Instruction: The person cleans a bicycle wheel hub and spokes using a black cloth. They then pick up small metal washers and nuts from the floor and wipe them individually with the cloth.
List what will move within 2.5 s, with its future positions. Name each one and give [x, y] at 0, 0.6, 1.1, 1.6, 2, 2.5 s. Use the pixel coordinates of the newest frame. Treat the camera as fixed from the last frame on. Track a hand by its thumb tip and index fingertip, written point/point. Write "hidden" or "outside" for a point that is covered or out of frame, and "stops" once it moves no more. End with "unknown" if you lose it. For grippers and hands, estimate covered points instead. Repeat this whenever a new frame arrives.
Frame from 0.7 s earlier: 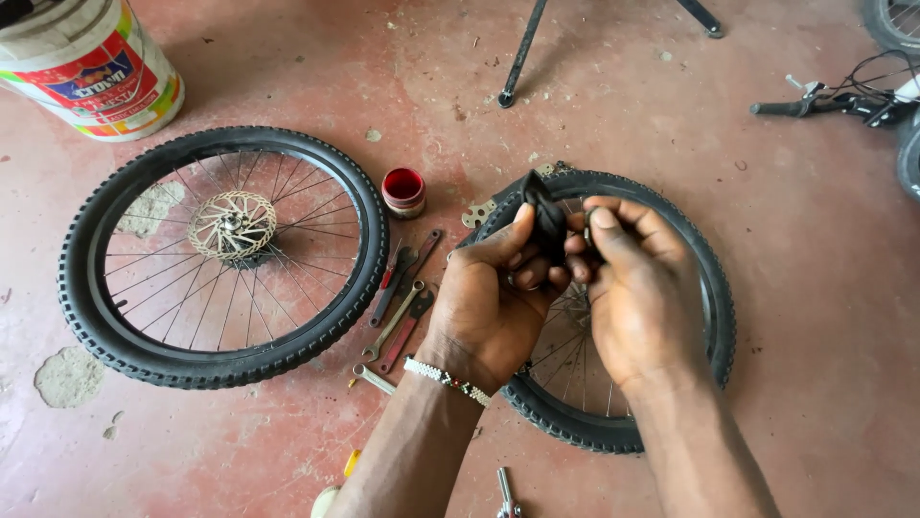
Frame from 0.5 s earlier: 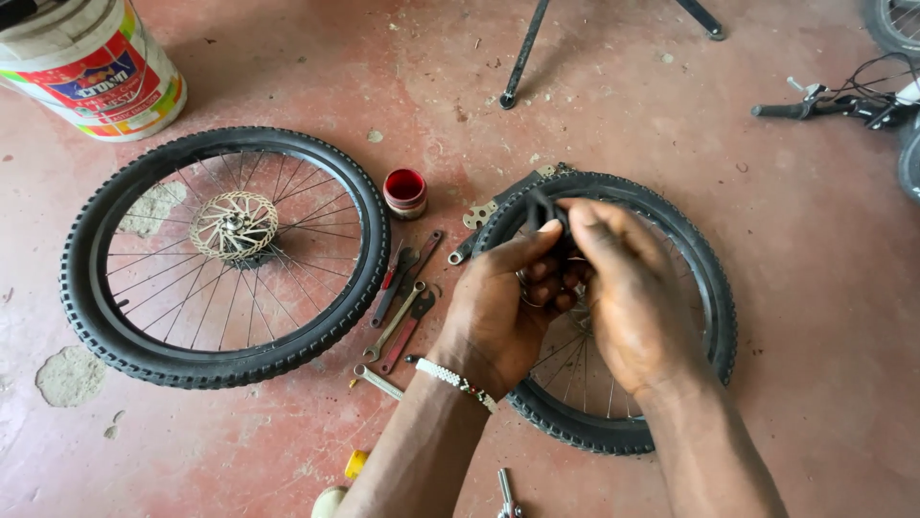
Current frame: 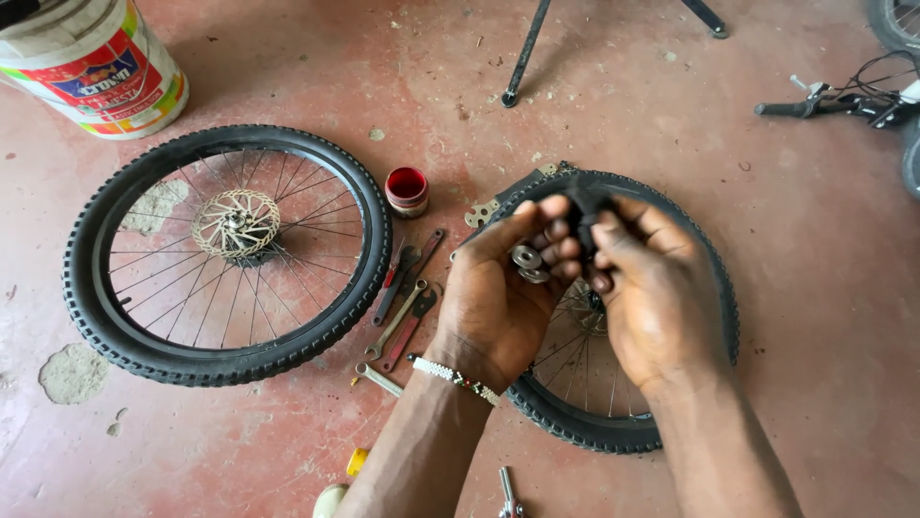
black cloth: [585, 216] [549, 243] [588, 357] [610, 314] [613, 287] [562, 246]
small metal washers and nuts: [530, 263] hidden hidden hidden [690, 252] hidden
left hand: [520, 208]/[557, 204] [453, 194]/[566, 192] [484, 186]/[622, 213] [606, 248]/[624, 223] [597, 290]/[605, 274] [508, 232]/[533, 233]
right hand: [605, 232]/[593, 205] [550, 245]/[569, 241] [649, 211]/[655, 225] [730, 221]/[711, 239] [744, 191]/[692, 222] [696, 180]/[648, 234]

